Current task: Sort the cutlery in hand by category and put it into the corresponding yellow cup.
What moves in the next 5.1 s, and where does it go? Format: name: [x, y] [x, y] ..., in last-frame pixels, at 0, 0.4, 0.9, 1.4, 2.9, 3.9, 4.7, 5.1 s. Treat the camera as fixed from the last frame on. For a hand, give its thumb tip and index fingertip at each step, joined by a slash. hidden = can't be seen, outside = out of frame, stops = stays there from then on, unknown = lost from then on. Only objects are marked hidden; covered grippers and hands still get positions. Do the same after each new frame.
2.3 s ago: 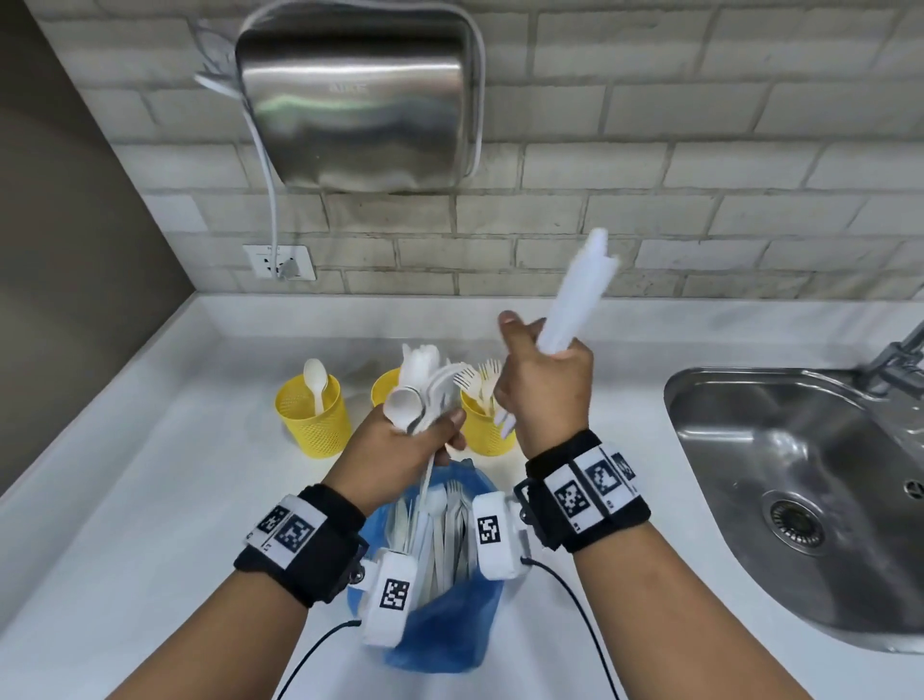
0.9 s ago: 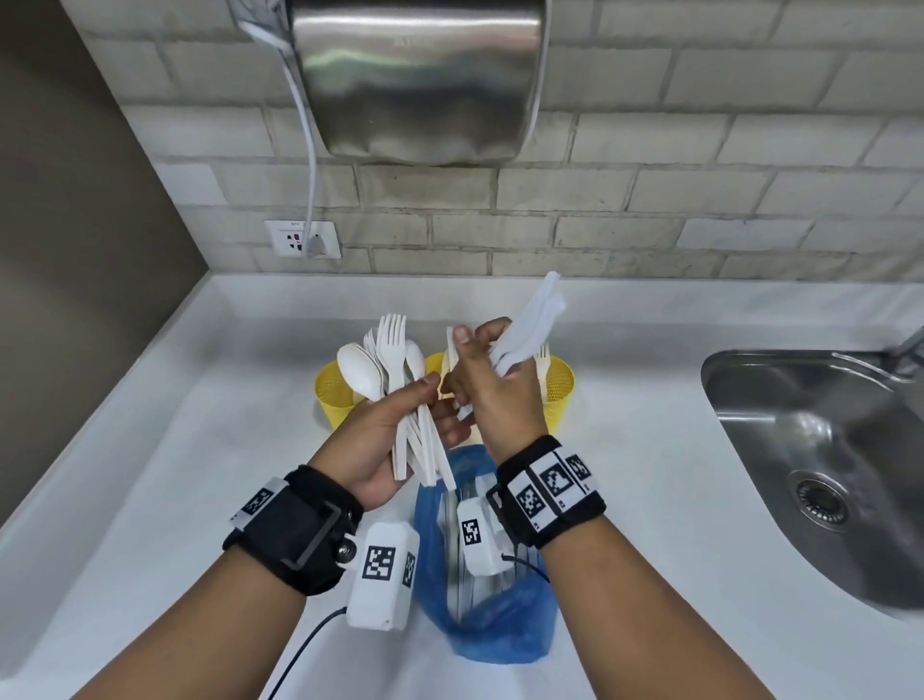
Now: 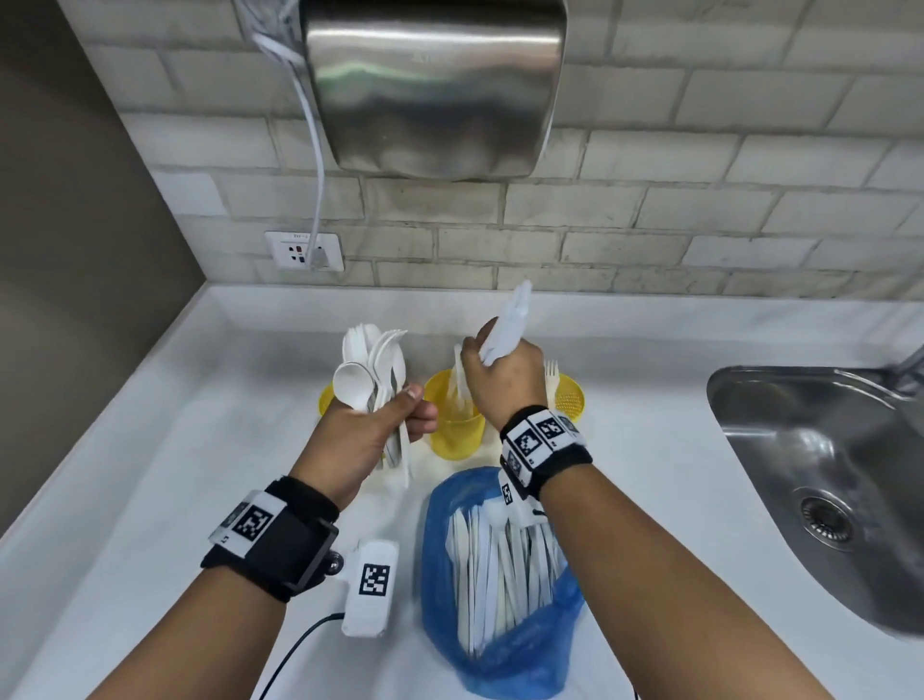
bunch of white plastic knives: [501, 335] [457, 361] [451, 377] stops
bunch of white plastic spoons and forks: [375, 384] [381, 379] [383, 370] [379, 377] [403, 382] [387, 383] [387, 342] [384, 345]
bunch of white plastic spoons: hidden hidden hidden hidden [498, 329] [528, 339] [452, 345] [466, 354]
left hand: [414, 388]/[421, 395] [422, 390]/[426, 394] [420, 376]/[424, 382] [418, 385]/[428, 383] [446, 404]/[452, 404] [432, 391]/[436, 398] [437, 350]/[436, 350] [430, 357]/[425, 368]
right hand: [468, 338]/[479, 358] [435, 376]/[464, 364] [450, 425]/[455, 418] [455, 419]/[456, 405] [508, 320]/[488, 302] [539, 321]/[520, 313] [462, 351]/[449, 321] [475, 352]/[456, 374]

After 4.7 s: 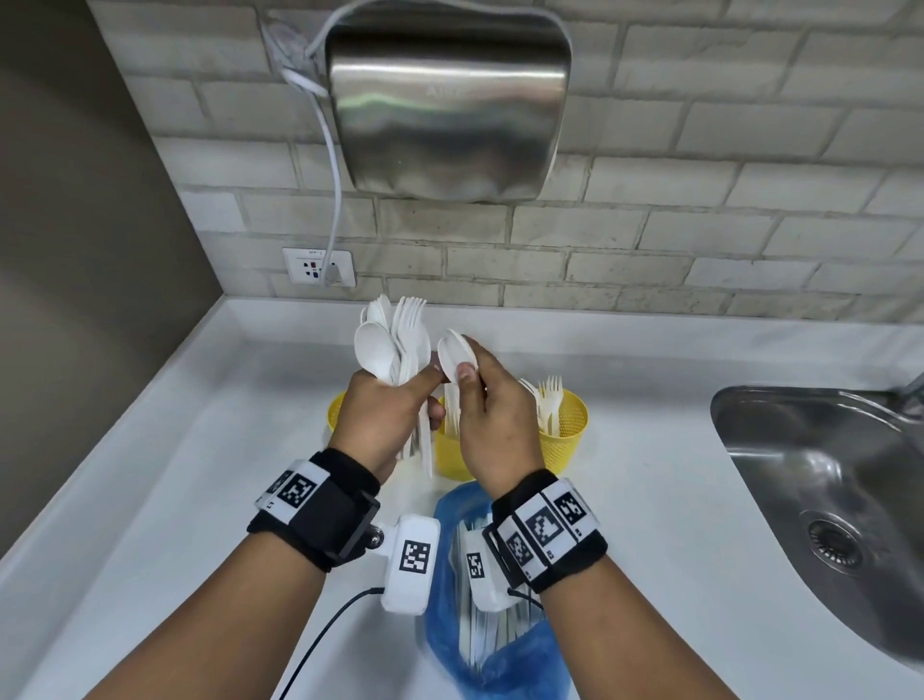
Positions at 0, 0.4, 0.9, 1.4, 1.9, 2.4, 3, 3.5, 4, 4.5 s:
bunch of white plastic spoons and forks: [397, 354] [394, 357] [414, 370] [410, 367] [423, 383] [432, 379] [440, 383] [421, 376] [450, 392] [466, 395]
bunch of white plastic spoons: [459, 358] [472, 367] [494, 355] [478, 359] [535, 314] [503, 331] [517, 316] [535, 340] [574, 349] [537, 330]
left hand: [444, 362]/[444, 362] [438, 369]/[432, 379] [465, 383]/[465, 373] [455, 380]/[457, 387] [473, 401]/[458, 418] [488, 410]/[461, 423] [477, 407]/[461, 420] [457, 388]/[458, 398] [467, 411]/[482, 400] [480, 429]/[480, 412]
right hand: [468, 363]/[457, 335] [481, 365]/[462, 386] [465, 359]/[459, 367] [458, 361]/[454, 379] [513, 309]/[499, 314] [451, 355]/[445, 324] [482, 332]/[481, 337] [504, 337]/[512, 342] [563, 316]/[555, 341] [501, 367]/[475, 357]

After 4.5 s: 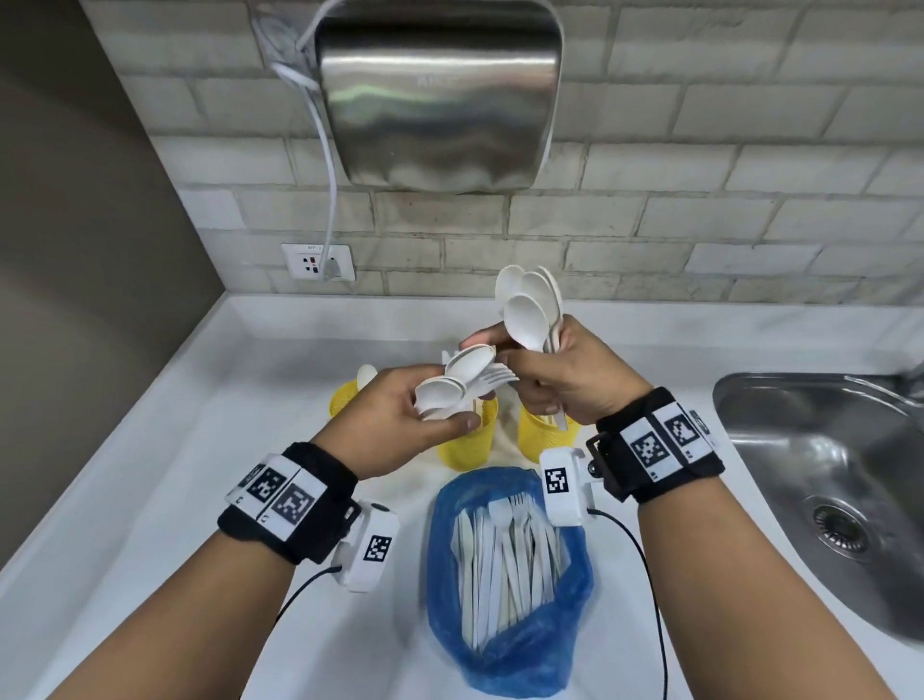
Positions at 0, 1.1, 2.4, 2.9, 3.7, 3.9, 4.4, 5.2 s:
bunch of white plastic spoons and forks: [462, 384] [452, 361] [454, 363] [443, 368] [470, 344] [467, 342] [482, 345] [457, 347]
bunch of white plastic spoons: [530, 318] [537, 305] [550, 316] [575, 331] [533, 335] [528, 335] [514, 327] hidden
left hand: [476, 416]/[476, 400] [473, 375]/[483, 391] [459, 373]/[447, 384] [452, 379]/[439, 394] [499, 429]/[481, 385] [481, 411]/[461, 381] [480, 399]/[470, 354] [457, 393]/[451, 376]
right hand: [495, 355]/[469, 346] [499, 315]/[475, 337] [488, 319]/[491, 349] [539, 307]/[536, 314] [478, 329]/[483, 345] [468, 331]/[460, 350] [454, 347]/[462, 371] [472, 324]/[472, 329]

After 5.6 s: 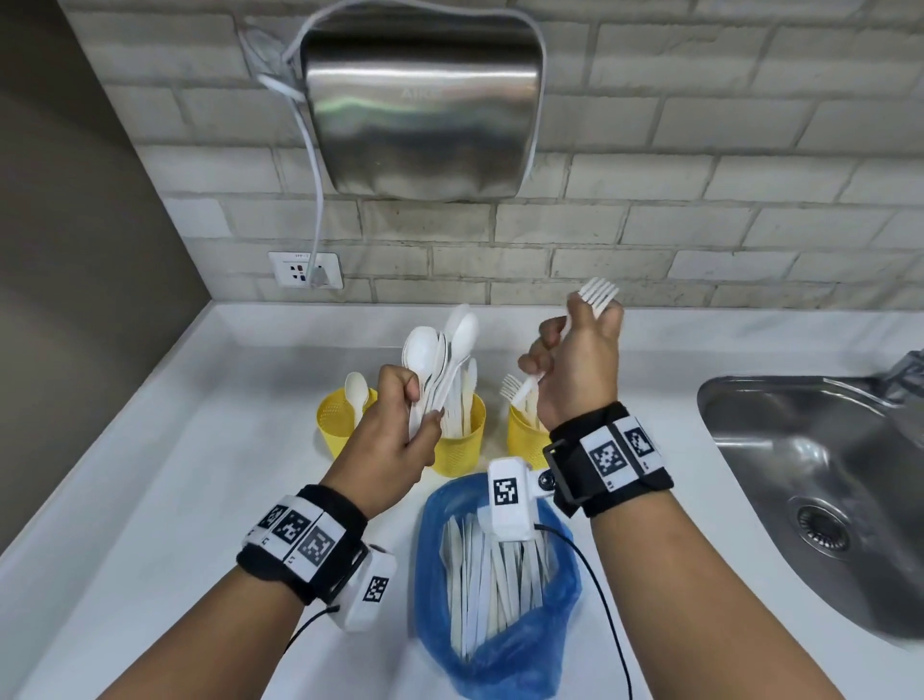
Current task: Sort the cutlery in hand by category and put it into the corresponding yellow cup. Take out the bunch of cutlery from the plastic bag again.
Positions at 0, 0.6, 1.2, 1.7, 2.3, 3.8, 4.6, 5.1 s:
bunch of white plastic spoons and forks: [433, 368] [422, 382] [429, 357] [424, 383] [339, 359] [365, 403] stops
small bunch of white plastic forks: [586, 310] [462, 327] [447, 319] [421, 330] [590, 344] [540, 400] stops
large bunch of mixed white plastic cutlery: [491, 580] [491, 580] [491, 580] [491, 580] [491, 580] [491, 580] [491, 580] [583, 654]
blue plastic bag: [494, 592] [494, 592] [494, 592] [494, 592] [494, 592] [494, 592] [494, 592] [516, 605]
left hand: [433, 409]/[417, 404] [461, 413]/[454, 404] [446, 401]/[451, 406] [459, 431]/[451, 409] [369, 367]/[348, 379] [392, 435]/[335, 362] [460, 601]/[463, 606] [475, 569]/[441, 558]
right hand: [569, 302]/[571, 299] [424, 322]/[455, 339] [396, 351]/[453, 328] [381, 385]/[423, 335] [590, 344]/[593, 338] [547, 429]/[546, 435] [525, 594]/[538, 623] [551, 581]/[555, 580]

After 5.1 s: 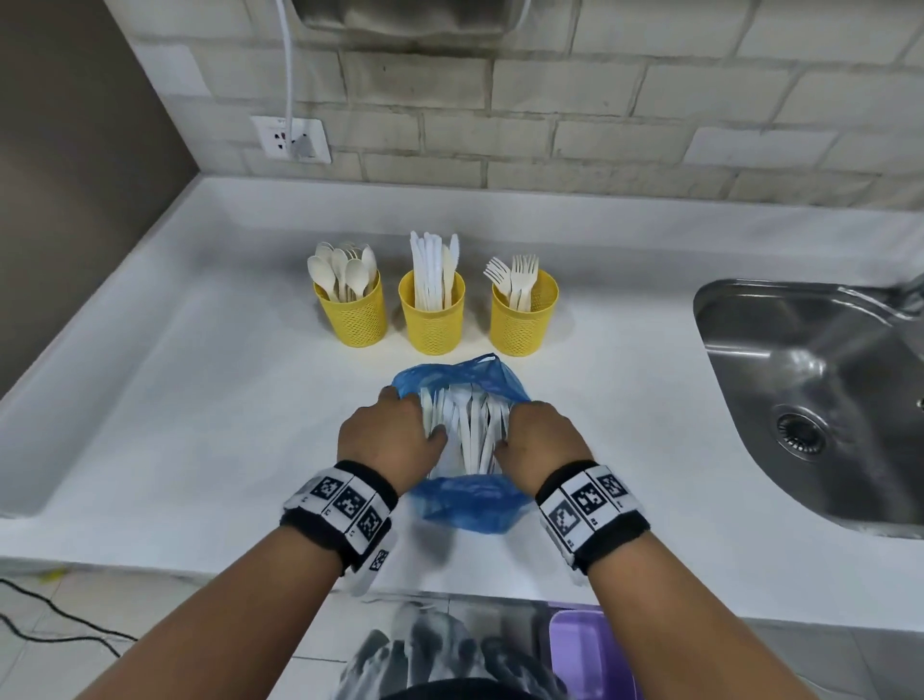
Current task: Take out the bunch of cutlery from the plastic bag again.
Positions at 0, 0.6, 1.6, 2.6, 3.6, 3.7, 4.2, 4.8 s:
large bunch of mixed white plastic cutlery: [466, 427] [472, 420] [474, 419] [479, 421] [460, 408] [461, 403] [482, 383] [496, 354]
blue plastic bag: [465, 447] [465, 445] [470, 443] [482, 443] [499, 452] stops
left hand: [440, 426]/[411, 417] [471, 445]/[431, 423] [464, 448]/[424, 413] [472, 437]/[465, 440] [481, 437]/[460, 412] [476, 433]/[457, 405] [498, 427]/[501, 387] [514, 400]/[500, 338]
right hand: [508, 440]/[513, 440] [499, 448]/[509, 421] [487, 450]/[501, 407] [467, 437]/[473, 422] [475, 413]/[472, 416] [489, 404]/[481, 416] [502, 315]/[489, 313] [537, 309]/[526, 302]

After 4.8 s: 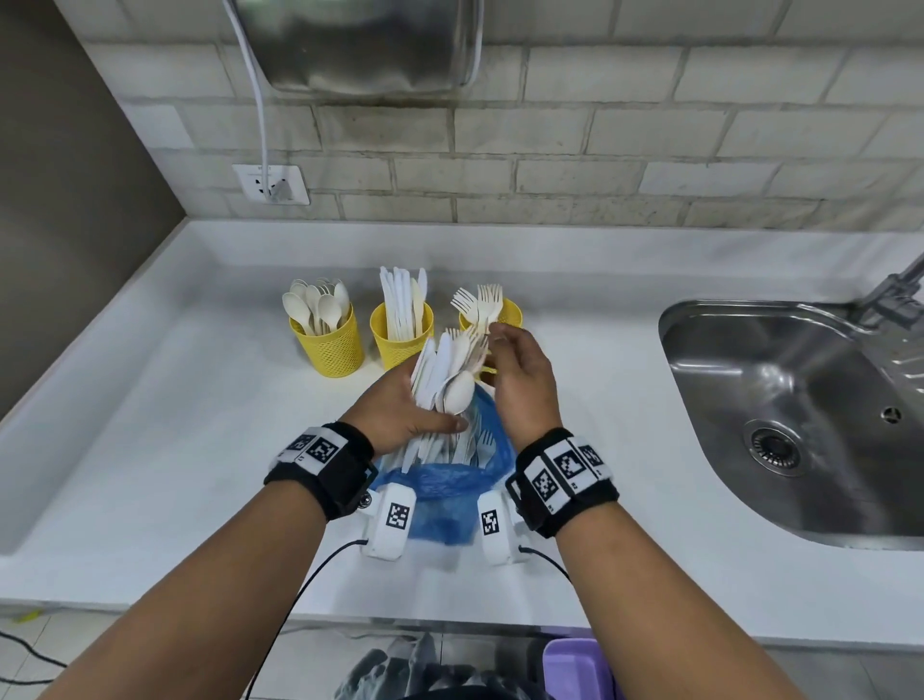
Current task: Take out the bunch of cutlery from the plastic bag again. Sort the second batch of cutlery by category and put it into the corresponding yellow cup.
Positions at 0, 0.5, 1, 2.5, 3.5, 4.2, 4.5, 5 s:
large bunch of mixed white plastic cutlery: [446, 381] [456, 320] [463, 333] [412, 327] [385, 278] [346, 284] [350, 278] [337, 275]
left hand: [473, 424]/[461, 364] [487, 354]/[468, 313] [496, 373]/[488, 324] [452, 340]/[456, 323] [396, 340]/[403, 325] [371, 324]/[379, 315] [367, 318]/[378, 304] [352, 310]/[364, 302]
right hand: [491, 337]/[481, 331] [423, 404]/[418, 376] [451, 398]/[435, 400] [458, 367]/[438, 378] [362, 268]/[394, 223] [386, 251]/[374, 228] [398, 248]/[389, 234] [390, 237]/[387, 234]

